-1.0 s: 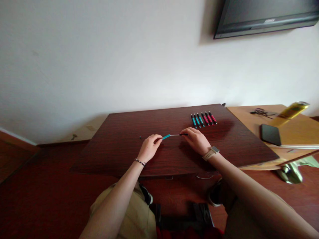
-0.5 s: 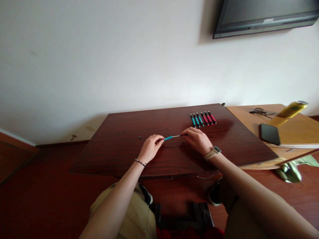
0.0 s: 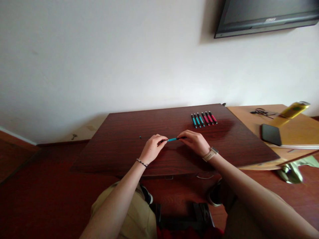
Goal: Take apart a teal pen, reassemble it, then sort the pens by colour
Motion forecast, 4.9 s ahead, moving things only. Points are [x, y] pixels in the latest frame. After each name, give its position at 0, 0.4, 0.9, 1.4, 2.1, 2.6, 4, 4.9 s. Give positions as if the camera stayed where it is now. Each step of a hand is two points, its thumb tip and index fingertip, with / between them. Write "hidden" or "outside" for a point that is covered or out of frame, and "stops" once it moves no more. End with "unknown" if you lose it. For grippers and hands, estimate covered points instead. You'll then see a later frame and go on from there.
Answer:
teal pen: [171, 139] [171, 139] [170, 134] [170, 131] [171, 133] [172, 133] [173, 133] [171, 133]
pen refill with black tip section: [179, 138] [179, 138] [179, 134] [179, 130] [181, 133] stops
left hand: [166, 142]/[169, 141] [166, 142]/[169, 141] [162, 137]/[162, 133] [161, 133]/[157, 132] [162, 134]/[159, 134] [163, 135]/[159, 136] [165, 136]/[160, 136] [162, 134]/[160, 132]
right hand: [181, 140]/[178, 139] [181, 140]/[179, 137] [183, 136]/[185, 127] [183, 132]/[183, 129] [188, 133]/[188, 131] [185, 134]/[185, 132] [185, 133]/[185, 132] [181, 136]/[181, 133]

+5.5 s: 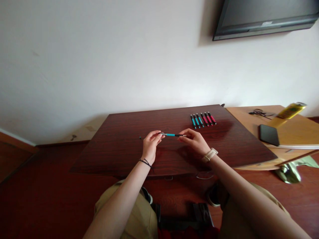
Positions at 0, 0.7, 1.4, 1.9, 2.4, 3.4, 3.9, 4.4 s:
right hand: [180, 138]/[180, 135] [181, 134]/[181, 135] [182, 135]/[181, 132] [182, 135]/[182, 133] [182, 134]/[184, 140] outside unknown

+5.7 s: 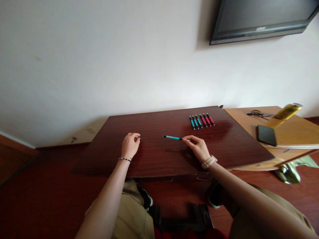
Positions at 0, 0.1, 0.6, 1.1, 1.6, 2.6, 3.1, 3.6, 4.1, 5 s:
small pen end cap: [140, 139] [141, 138] [155, 139] [161, 138] stops
left hand: [138, 138]/[140, 137] [140, 139]/[142, 137] [155, 138]/[155, 139] [161, 138]/[160, 138] [160, 138]/[160, 138] [163, 141]/[161, 139] [157, 138]/[158, 137] [159, 138]/[159, 138] [160, 138]/[159, 139] [162, 139]/[162, 138]

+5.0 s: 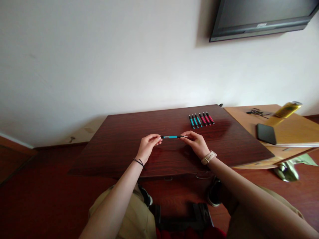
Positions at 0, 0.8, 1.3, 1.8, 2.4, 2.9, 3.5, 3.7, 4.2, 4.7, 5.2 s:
teal pen: [172, 137] [172, 137] [172, 137] [172, 137] [172, 138] [172, 139] [179, 134] [177, 130] [176, 132] [186, 123] [186, 122]
left hand: [161, 138]/[161, 137] [158, 135]/[160, 141] [160, 136]/[160, 140] [160, 137]/[160, 140] [160, 138]/[160, 141] [161, 140]/[161, 142] [174, 147]/[172, 149] [172, 143]/[171, 145] [177, 146]/[175, 149] [176, 149]/[176, 151] [175, 150]/[176, 151]
right hand: [182, 139]/[183, 136] [182, 139]/[182, 136] [182, 139]/[182, 137] [182, 139]/[182, 136] [182, 138]/[182, 139] [183, 136]/[184, 141] [185, 133]/[179, 134] [187, 132]/[181, 132] [178, 144]/[175, 135] [187, 134]/[185, 127] [188, 129]/[186, 125]

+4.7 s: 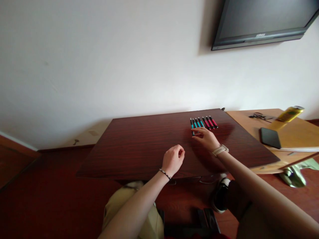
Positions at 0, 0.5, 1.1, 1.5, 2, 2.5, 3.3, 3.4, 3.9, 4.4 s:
left hand: [183, 152]/[183, 154] [182, 152]/[183, 154] [182, 152]/[183, 154] [183, 152]/[183, 154] [183, 152]/[184, 154] [183, 152]/[184, 154] [183, 151]/[184, 154] [182, 151]/[183, 153] [187, 160]/[188, 152] [192, 161]/[193, 153]
right hand: [193, 137]/[191, 131] [193, 132]/[191, 128] [194, 136]/[197, 136] [193, 133]/[196, 134] [197, 131]/[200, 131] [198, 132]/[200, 133] [196, 136]/[198, 136] [192, 140]/[194, 142] [181, 160]/[178, 162] [183, 163]/[178, 162]

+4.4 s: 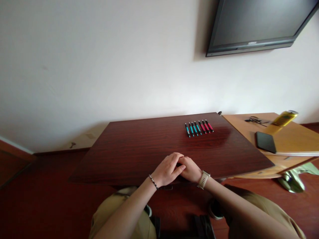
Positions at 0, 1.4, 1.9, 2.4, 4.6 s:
left hand: [185, 167]/[186, 159] [184, 167]/[186, 159] [176, 162]/[180, 159] [177, 167]/[179, 168] unknown
right hand: [177, 168]/[172, 168] [178, 168]/[173, 168] [185, 145]/[184, 144] [185, 132]/[188, 133] [190, 141]/[190, 140]

